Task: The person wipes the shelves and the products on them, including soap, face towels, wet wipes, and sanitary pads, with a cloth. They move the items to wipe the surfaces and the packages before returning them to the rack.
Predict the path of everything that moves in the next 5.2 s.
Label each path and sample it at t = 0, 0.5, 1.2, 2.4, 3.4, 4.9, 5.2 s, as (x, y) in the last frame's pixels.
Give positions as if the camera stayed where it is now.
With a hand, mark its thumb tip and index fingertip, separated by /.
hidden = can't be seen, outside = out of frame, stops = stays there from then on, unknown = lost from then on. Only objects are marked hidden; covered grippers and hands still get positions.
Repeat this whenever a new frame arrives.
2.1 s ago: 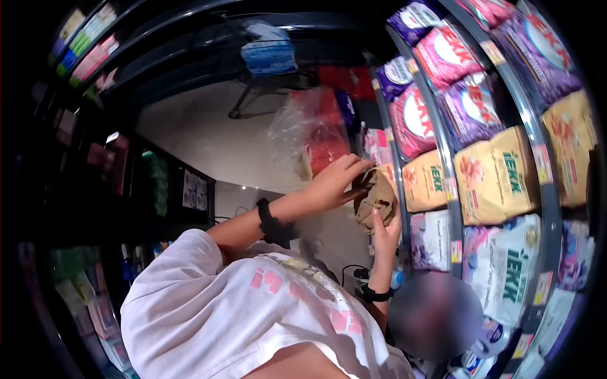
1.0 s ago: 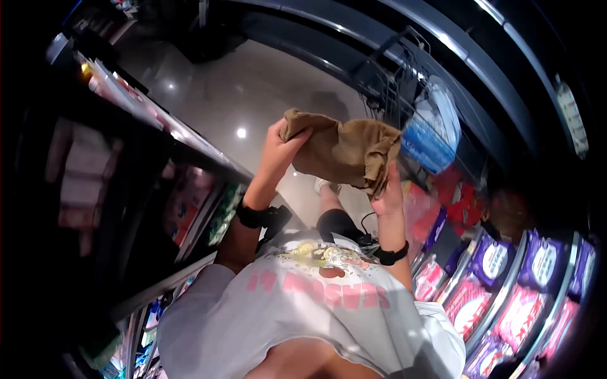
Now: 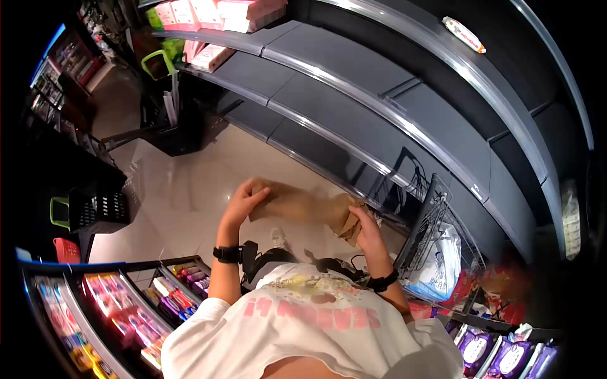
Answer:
brown cloth: (305, 207) (305, 156) (329, 47) (321, 52) (312, 57) (290, 42) (296, 45)
left hand: (269, 188)/(267, 185) (269, 142)/(270, 138) (296, 35)/(289, 20) (314, 61)/(316, 53) (317, 65)/(315, 59) (287, 50)/(289, 42) (297, 58)/(299, 53)
right hand: (350, 210)/(344, 201) (342, 160)/(343, 151) (356, 58)/(359, 51) (321, 61)/(326, 54) (321, 72)/(323, 59) (292, 52)/(296, 44) (307, 44)/(303, 42)

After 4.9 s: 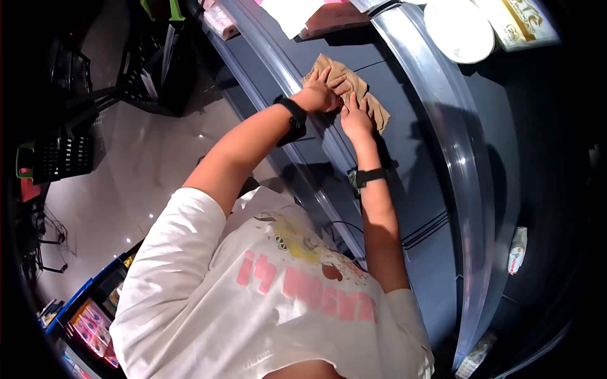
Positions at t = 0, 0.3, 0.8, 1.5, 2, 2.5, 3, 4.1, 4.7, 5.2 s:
brown cloth: (349, 88) (354, 118) (341, 132) (121, 177) (68, 222) (68, 277) hidden hidden hidden hidden
left hand: (337, 103)/(348, 85) (343, 140)/(351, 128) (331, 150)/(342, 136) (108, 185)/(111, 177) (62, 231)/(69, 221) (69, 293)/(69, 288) unknown
right hand: (342, 107)/(354, 92) (370, 135)/(368, 125) (346, 160)/(344, 144) (126, 175)/(118, 168) (61, 216)/(56, 223) (57, 267)/(59, 277) unknown

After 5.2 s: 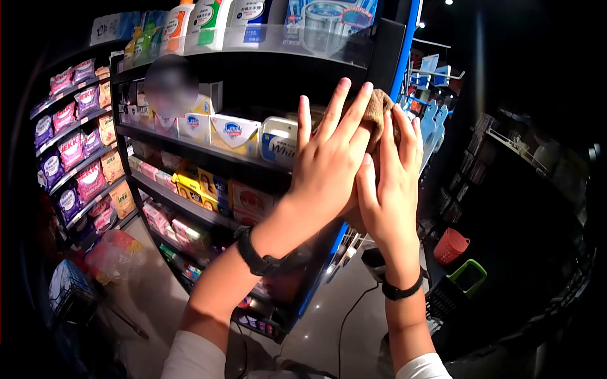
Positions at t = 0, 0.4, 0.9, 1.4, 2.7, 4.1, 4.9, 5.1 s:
brown cloth: (376, 118) (365, 145) (372, 120) (401, 82) (315, 116) (189, 102) (181, 91) (161, 90)
left hand: (366, 150)/(363, 130) (352, 162)/(351, 145) (365, 135)/(362, 98) (390, 37)/(397, 12) (298, 83)/(304, 57) (181, 67)/(188, 50) (165, 75)/(172, 57) (145, 77)/(153, 60)
right hand: (367, 159)/(386, 114) (373, 176)/(374, 141) (385, 136)/(385, 98) (412, 23)/(408, 21) (326, 66)/(323, 55) (192, 60)/(203, 55) (182, 54)/(181, 52) (159, 58)/(165, 54)

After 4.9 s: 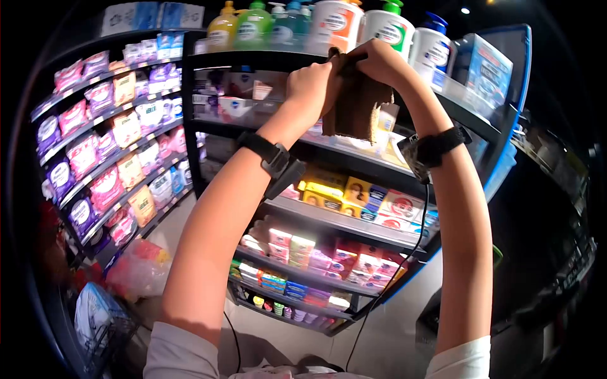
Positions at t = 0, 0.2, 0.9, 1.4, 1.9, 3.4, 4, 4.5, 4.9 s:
brown cloth: (353, 99) (310, 88) (220, 80) (192, 78) (190, 69) (243, 42) (229, 54) (192, 60) (193, 54)
left hand: (335, 76)/(341, 58) (291, 68)/(298, 50) (206, 65)/(209, 55) (176, 62)/(186, 51) (184, 49)/(189, 43) (235, 47)/(230, 13) (210, 64)/(215, 49) (190, 68)/(188, 49) (201, 71)/(192, 45)
right hand: (360, 61)/(346, 55) (312, 51)/(308, 48) (212, 48)/(218, 41) (198, 51)/(202, 52) (196, 53)/(197, 49) (257, 23)/(238, 8) (240, 53)/(240, 49) (198, 51)/(197, 44) (203, 58)/(203, 50)

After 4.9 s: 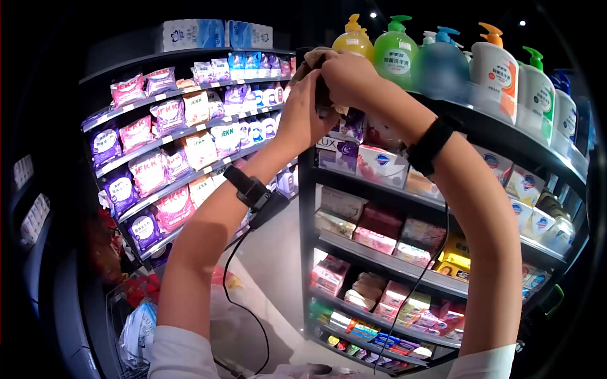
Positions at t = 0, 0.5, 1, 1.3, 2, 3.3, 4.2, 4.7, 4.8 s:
brown cloth: (320, 81) (446, 100) (479, 106) (477, 117) (477, 111) hidden (529, 261) (534, 256) (530, 261)
left hand: (334, 107)/(320, 68) (455, 135)/(451, 86) (468, 129)/(468, 100) (469, 131)/(463, 99) (472, 128)/(466, 99) (467, 119)/(465, 98) (513, 259)/(514, 255) (527, 265)/(526, 262) (522, 264)/(523, 260)
right hand: (334, 89)/(331, 77) (458, 112)/(455, 101) unknown

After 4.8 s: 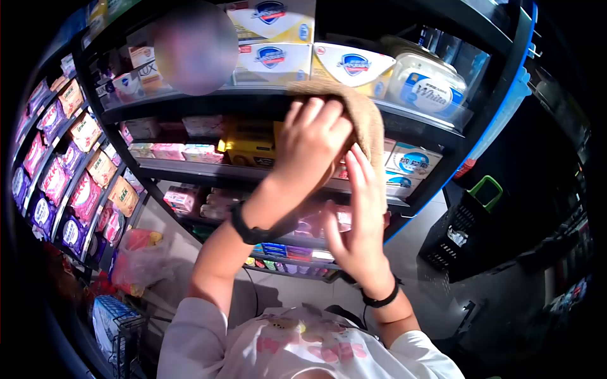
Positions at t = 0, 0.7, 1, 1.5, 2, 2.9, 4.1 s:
brown cloth: (360, 128) (364, 125) (377, 150) (406, 136) (384, 124) (216, 102) (123, 121)
left hand: (341, 133)/(340, 128) (384, 169)/(375, 131) (388, 151)/(383, 123) (379, 129)/(381, 101) (357, 127)/(359, 99) (203, 111)/(188, 91) (115, 115)/(109, 108)
right hand: (331, 203)/(349, 152) (358, 201)/(381, 171) (393, 187)/(398, 177) (454, 130)/(453, 124) (420, 132)/(431, 113) (251, 100)/(253, 82) (131, 119)/(124, 104)

